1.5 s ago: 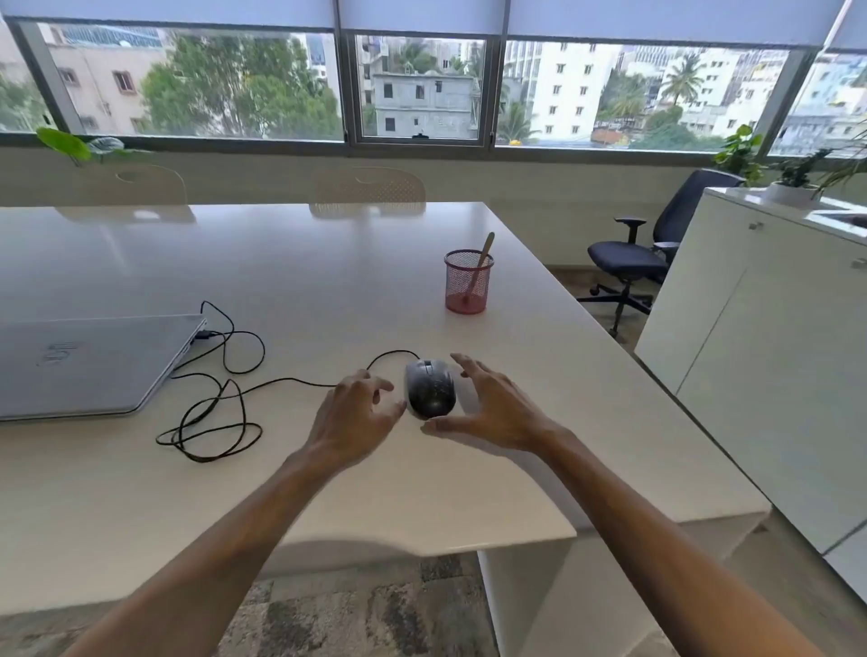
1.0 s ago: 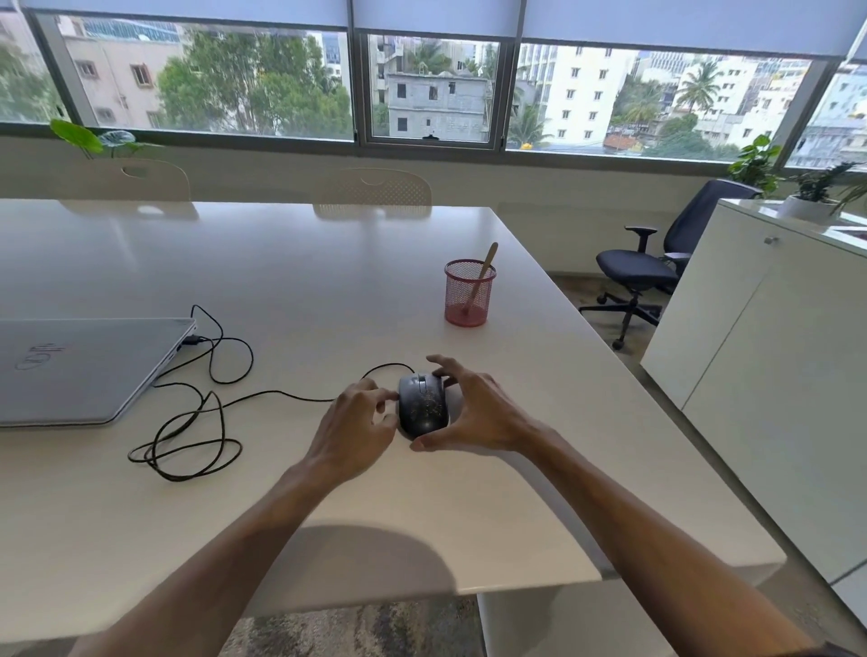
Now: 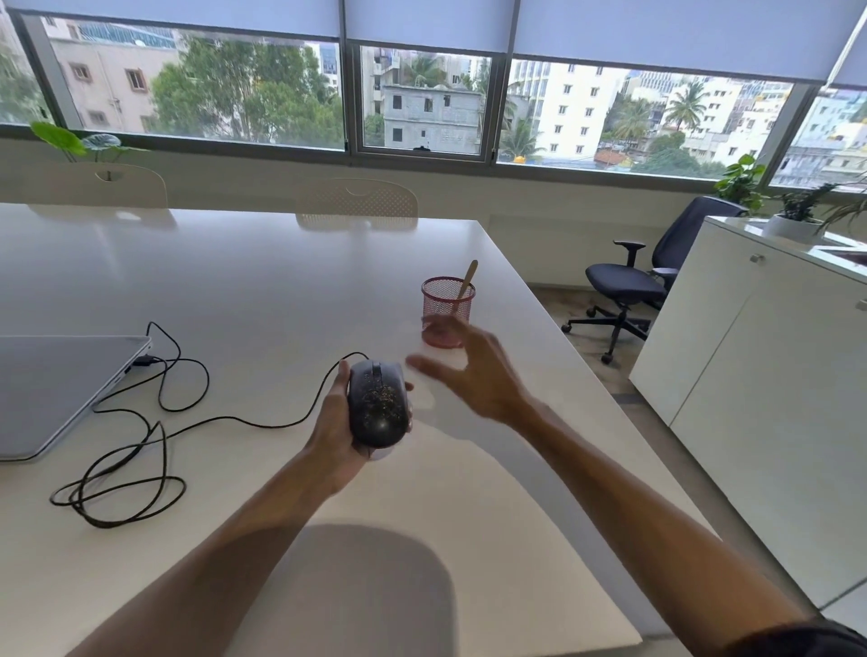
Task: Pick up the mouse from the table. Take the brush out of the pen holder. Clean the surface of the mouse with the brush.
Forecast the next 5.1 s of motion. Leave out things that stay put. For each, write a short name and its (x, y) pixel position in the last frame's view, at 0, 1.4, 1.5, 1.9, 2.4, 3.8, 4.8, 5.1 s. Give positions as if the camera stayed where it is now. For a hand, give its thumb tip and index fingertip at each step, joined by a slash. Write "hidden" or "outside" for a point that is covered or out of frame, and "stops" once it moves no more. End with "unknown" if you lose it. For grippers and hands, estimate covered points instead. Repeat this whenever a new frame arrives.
black wired mouse: (378, 404) (377, 408) (377, 409) (383, 417) (387, 463) outside outside outside
wooden-handled brush: (459, 297) (452, 294) (459, 271) (484, 284) (470, 392) outside outside outside
left hand: (350, 359)/(408, 383) (352, 356)/(412, 394) (354, 355)/(412, 396) (361, 365)/(416, 404) (359, 406)/(418, 424) outside outside outside
right hand: (410, 356)/(427, 315) (451, 263)/(457, 274) (463, 249)/(465, 257) (506, 257)/(502, 266) (493, 356)/(486, 362) outside outside outside

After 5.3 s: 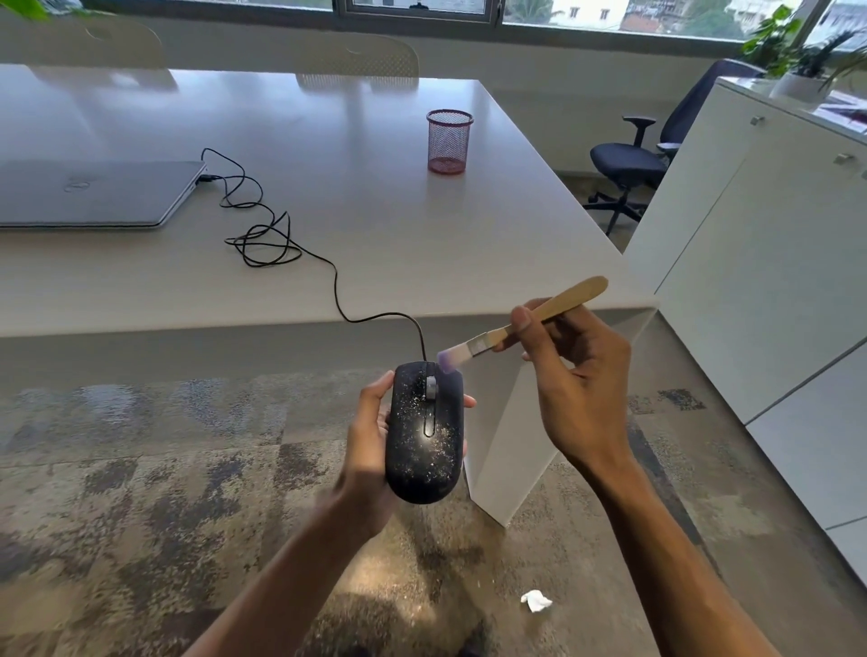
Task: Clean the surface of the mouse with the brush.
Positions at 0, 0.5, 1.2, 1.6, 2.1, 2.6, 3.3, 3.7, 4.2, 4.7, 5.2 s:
black wired mouse: (424, 432) (426, 444) (425, 431) (426, 424) (425, 415) (428, 408) (432, 401) (432, 403) (438, 409) (444, 410) (448, 418)
wooden-handled brush: (523, 322) (497, 335) (530, 394) (528, 406) (524, 419) (550, 412) (546, 459) (568, 488) (578, 483) (596, 439) (593, 379)
left hand: (397, 371)/(462, 401) (397, 383)/(459, 403) (396, 377)/(458, 390) (398, 370)/(458, 383) (391, 359)/(459, 373) (390, 352)/(454, 365) (398, 346)/(460, 367) (397, 348)/(459, 367) (403, 351)/(468, 372) (406, 352)/(475, 369) (411, 359)/(477, 377)
right hand: (522, 305)/(514, 308) (503, 318)/(493, 322) (531, 375)/(527, 372) (524, 389)/(518, 387) (524, 407)/(520, 394) (547, 404)/(542, 397) (528, 456)/(531, 444) (532, 488)/(544, 476) (554, 472)/(567, 460) (570, 444)/(579, 433) (583, 373)/(585, 360)

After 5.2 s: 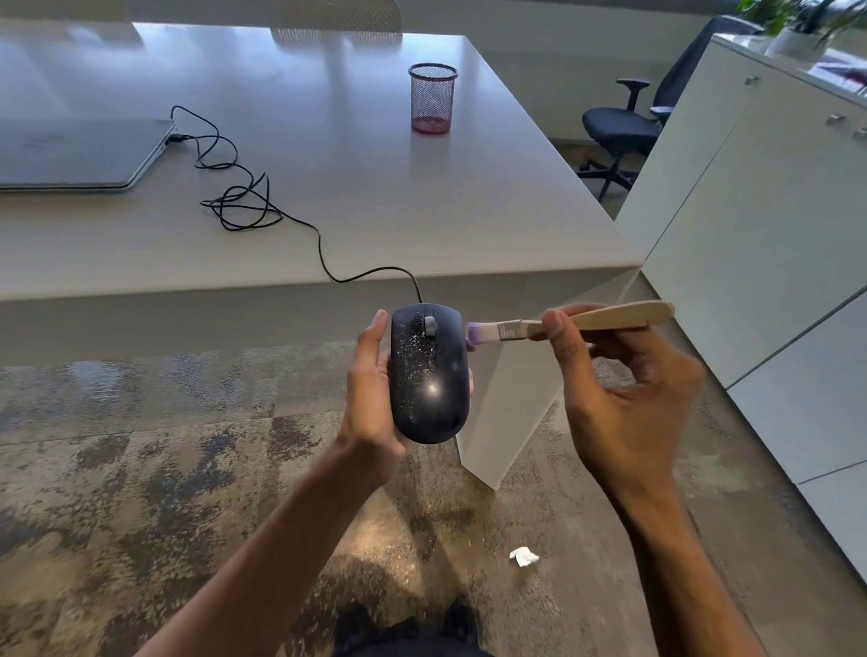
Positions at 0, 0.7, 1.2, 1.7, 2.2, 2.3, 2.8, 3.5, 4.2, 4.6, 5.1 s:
black wired mouse: (429, 373) (425, 381) (417, 382) (428, 395) (429, 398) (430, 399) (423, 390) (428, 391) (426, 398) stops
wooden-handled brush: (569, 322) (523, 325) (528, 321) (547, 292) (515, 296) (523, 288) (490, 358) (471, 327) (467, 289) (475, 274) (481, 280)
left hand: (391, 313)/(458, 332) (387, 321)/(455, 341) (390, 331)/(452, 345) (398, 339)/(462, 366) (396, 341)/(461, 366) (395, 342)/(459, 364) (389, 337)/(443, 349) (382, 338)/(430, 352) (385, 334)/(448, 354) (387, 339)/(452, 361) (388, 335)/(455, 359)
right hand: (559, 317)/(561, 305) (514, 308)/(522, 300) (523, 305)/(522, 303) (543, 276)/(541, 274) (512, 277)/(511, 273) (516, 272)/(514, 268) (478, 349)/(469, 346) (461, 321)/(450, 326) (457, 273)/(452, 276) (465, 256)/(461, 261) (468, 264)/(463, 270)

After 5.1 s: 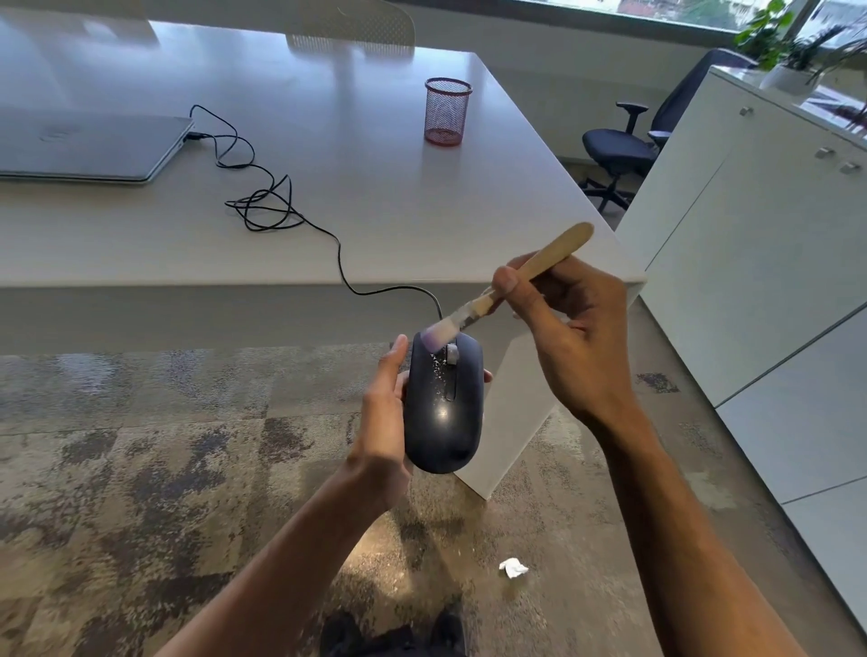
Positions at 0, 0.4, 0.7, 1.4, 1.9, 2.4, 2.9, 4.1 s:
black wired mouse: (443, 402) (444, 400) (440, 397) (445, 398) (442, 400) (438, 402) (437, 403) (464, 411)
wooden-handled brush: (507, 286) (495, 300) (510, 301) (508, 294) (528, 278) (504, 300) (549, 299) (543, 337)
left hand: (408, 337)/(471, 363) (410, 337)/(473, 365) (407, 333)/(465, 360) (411, 334)/(472, 362) (412, 334)/(472, 361) (409, 338)/(471, 364) (406, 344)/(468, 367) (430, 353)/(482, 373)
right hand: (496, 270)/(490, 276) (489, 281)/(483, 286) (502, 280)/(494, 285) (501, 272)/(498, 277) (522, 256)/(515, 262) (497, 279)/(492, 278) (544, 278)/(540, 284) (529, 335)/(530, 332)

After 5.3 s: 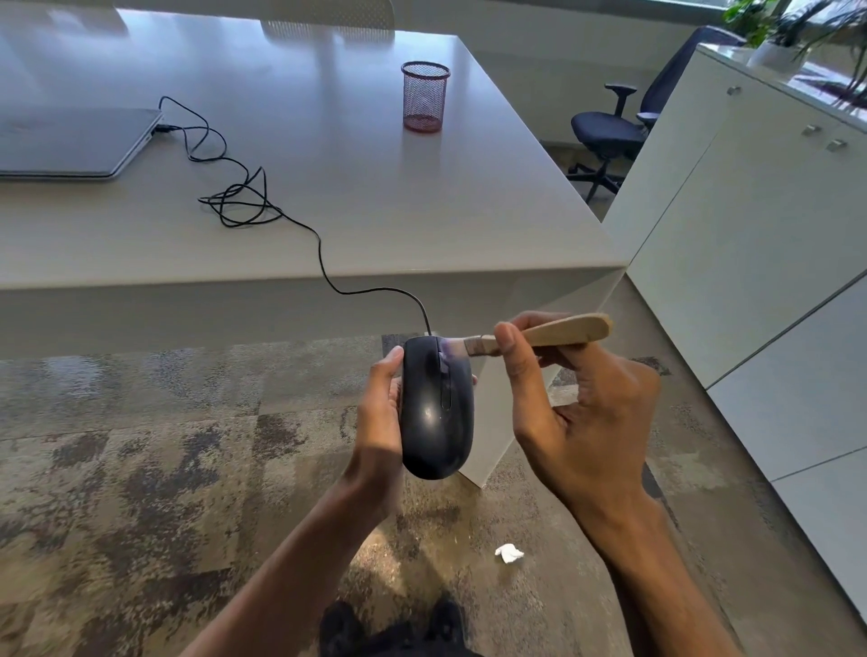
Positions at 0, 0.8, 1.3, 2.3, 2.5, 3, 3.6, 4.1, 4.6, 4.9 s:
black wired mouse: (436, 406) (438, 384) (444, 377) (438, 375) (435, 378) (440, 384) (439, 396) (441, 397) (432, 392) (429, 388)
wooden-handled brush: (522, 339) (539, 350) (552, 331) (526, 344) (548, 338) (529, 356) (496, 308) (508, 294) (489, 323) (469, 380)
left hand: (398, 350)/(455, 365) (400, 327)/(456, 340) (407, 321)/(464, 333) (400, 322)/(460, 332) (398, 322)/(457, 336) (406, 327)/(461, 342) (402, 337)/(464, 353) (407, 340)/(464, 355) (396, 337)/(454, 351) (395, 334)/(449, 352)
right hand: (511, 332)/(507, 328) (527, 339)/(520, 334) (544, 314)/(538, 314) (515, 335)/(507, 332) (536, 329)/(527, 327) (523, 337)/(508, 340) (486, 286)/(480, 290) (494, 278)/(488, 279) (479, 312)/(469, 312) (462, 371)/(452, 379)

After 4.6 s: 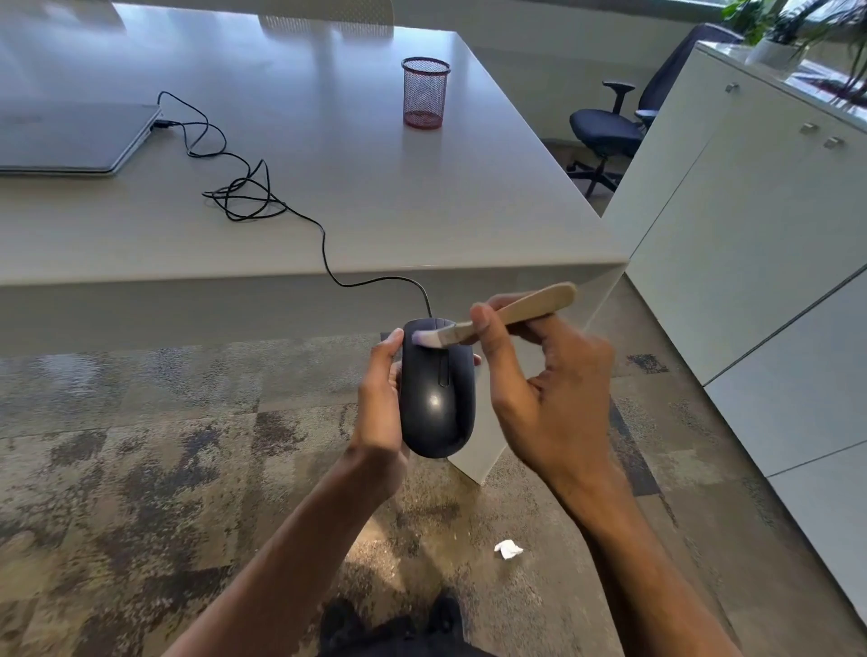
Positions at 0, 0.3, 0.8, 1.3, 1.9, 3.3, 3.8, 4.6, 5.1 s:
wooden-handled brush: (494, 318) (474, 374) (540, 371) (550, 338) (542, 324) (560, 273) (547, 263) (539, 259) (541, 277)
left hand: (400, 333)/(457, 347) (398, 330)/(453, 348) (402, 323)/(466, 351) (417, 330)/(476, 361) (420, 334)/(479, 366) (422, 331)/(480, 360) (416, 334)/(477, 359) (424, 331)/(479, 359) (414, 328)/(473, 356)
right hand: (485, 307)/(475, 308) (468, 366)/(457, 374) (535, 356)/(518, 362) (547, 317)/(525, 332) (541, 294)/(523, 310) (555, 249)/(538, 258) (545, 243)/(521, 256) (533, 244)/(514, 256) (538, 256)/(524, 268)

